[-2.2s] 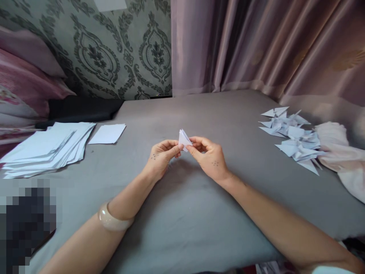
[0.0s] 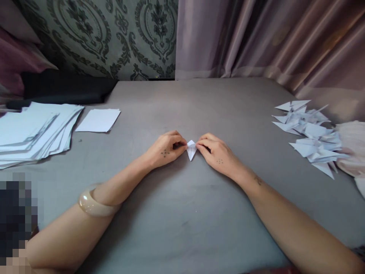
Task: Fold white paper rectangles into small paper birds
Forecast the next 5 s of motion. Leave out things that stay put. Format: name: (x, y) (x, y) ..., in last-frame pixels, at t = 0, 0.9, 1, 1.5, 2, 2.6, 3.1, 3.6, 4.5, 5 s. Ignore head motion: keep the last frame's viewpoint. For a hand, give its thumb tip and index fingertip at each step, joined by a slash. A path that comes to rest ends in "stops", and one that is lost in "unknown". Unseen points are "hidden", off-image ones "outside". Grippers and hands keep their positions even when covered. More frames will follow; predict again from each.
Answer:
folded white paper bird: (191, 149) (192, 147) (192, 147) (191, 146) (192, 146) (192, 147) (191, 147) (192, 147) (190, 147) (190, 139)
left hand: (186, 147)/(188, 148) (187, 143)/(186, 147) (187, 143)/(186, 147) (186, 144)/(186, 146) (186, 144)/(185, 146) (184, 149)/(188, 151) (174, 147)/(182, 148) (181, 153)/(190, 149) (196, 154)/(190, 148) (187, 136)/(189, 139)
right hand: (199, 145)/(194, 150) (198, 145)/(197, 149) (198, 144)/(198, 149) (197, 143)/(199, 148) (196, 143)/(199, 148) (199, 145)/(195, 146) (204, 150)/(193, 148) (206, 150)/(195, 150) (203, 147)/(196, 135) (196, 141)/(203, 130)

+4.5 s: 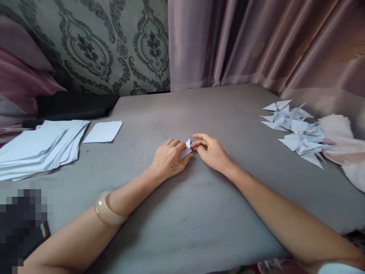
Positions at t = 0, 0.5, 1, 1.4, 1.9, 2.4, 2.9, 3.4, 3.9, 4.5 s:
folded white paper bird: (186, 149) (185, 141) (192, 154) stops
left hand: (192, 155)/(187, 150) (182, 138)/(184, 141) (189, 151)/(187, 151) (184, 153)/(188, 152) (185, 154)/(187, 153) (185, 157)/(186, 155) (186, 156)/(186, 155) (186, 155)/(186, 156) (183, 153)/(184, 156) (182, 151)/(184, 155)
right hand: (198, 148)/(191, 137) (191, 142)/(197, 133) (193, 148)/(196, 136) (196, 150)/(187, 147) (200, 150)/(189, 149) (196, 157)/(192, 156) (196, 157)/(192, 155) (194, 153)/(194, 157) (196, 153)/(195, 156) (195, 151)/(196, 154)

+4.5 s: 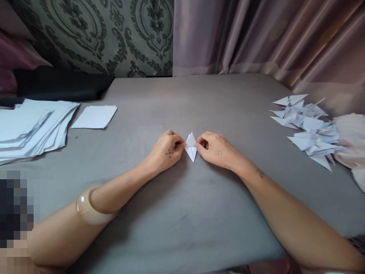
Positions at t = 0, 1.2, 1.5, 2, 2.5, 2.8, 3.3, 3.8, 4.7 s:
folded white paper bird: (191, 148) (192, 147) (192, 148) (191, 148) (190, 148) (191, 139) (191, 129) (192, 131) (197, 141)
left hand: (184, 144)/(185, 148) (184, 147)/(192, 149) (184, 150)/(191, 148) (180, 153)/(179, 157) (183, 143)/(183, 146) (187, 140)/(183, 141) (187, 140)/(188, 139) (187, 139)/(187, 140) (192, 145)/(188, 132)
right hand: (197, 144)/(198, 148) (200, 142)/(200, 142) (201, 145)/(192, 145) (203, 154)/(196, 160) (200, 147)/(190, 147) (205, 134)/(201, 130) (201, 134)/(201, 128) (196, 135)/(201, 134) (201, 138)/(196, 138)

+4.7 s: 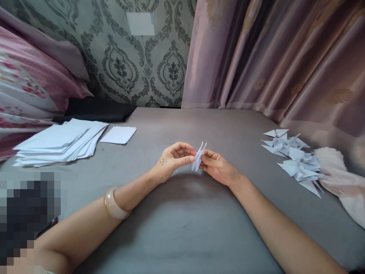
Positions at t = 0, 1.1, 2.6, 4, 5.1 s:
right hand: (201, 156)/(198, 156) (196, 158)/(192, 156) (195, 157)/(198, 152) (198, 153)/(197, 151) (194, 157)/(192, 156)

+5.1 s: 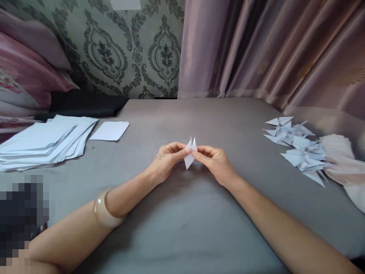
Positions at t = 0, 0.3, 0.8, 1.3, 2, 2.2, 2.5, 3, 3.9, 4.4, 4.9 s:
left hand: (192, 149)/(189, 152) (192, 151)/(190, 149) (194, 151)/(193, 151) (197, 154)/(197, 152) (198, 155)/(196, 157) (198, 155)/(196, 157) (197, 156)/(196, 156) (197, 157)/(196, 156) (192, 149)/(190, 152) (190, 148)/(189, 152) (182, 152)/(187, 152)
right hand: (192, 153)/(190, 151) (193, 152)/(194, 155) (193, 153)/(196, 154) (195, 150)/(193, 151) (196, 149)/(196, 152) (197, 149)/(197, 153) (192, 154)/(191, 151) (195, 152)/(195, 155) (191, 151)/(190, 155) (192, 152)/(192, 154) (195, 158)/(188, 153)

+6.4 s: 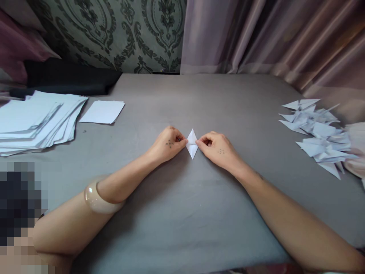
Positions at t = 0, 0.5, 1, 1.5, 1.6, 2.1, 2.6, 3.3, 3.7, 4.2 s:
folded white paper bird: (192, 143) (192, 144) (193, 145) (192, 145) (192, 145) (193, 144) (194, 144) (192, 143) (192, 141) (191, 135)
left hand: (187, 141)/(186, 146) (186, 142)/(185, 145) (186, 144)/(190, 146) (179, 147)/(184, 151) (179, 147)/(184, 151) (187, 142)/(190, 143) (193, 150)/(193, 148) (198, 151)/(190, 147) (192, 146)/(189, 146) (190, 129)/(189, 134)
right hand: (198, 142)/(198, 146) (197, 142)/(198, 146) (199, 143)/(194, 143) (207, 150)/(195, 148) (208, 150)/(196, 148) (208, 149)/(198, 151) (210, 147)/(198, 146) (207, 146)/(197, 143) (207, 144)/(199, 139) (201, 137)/(204, 129)

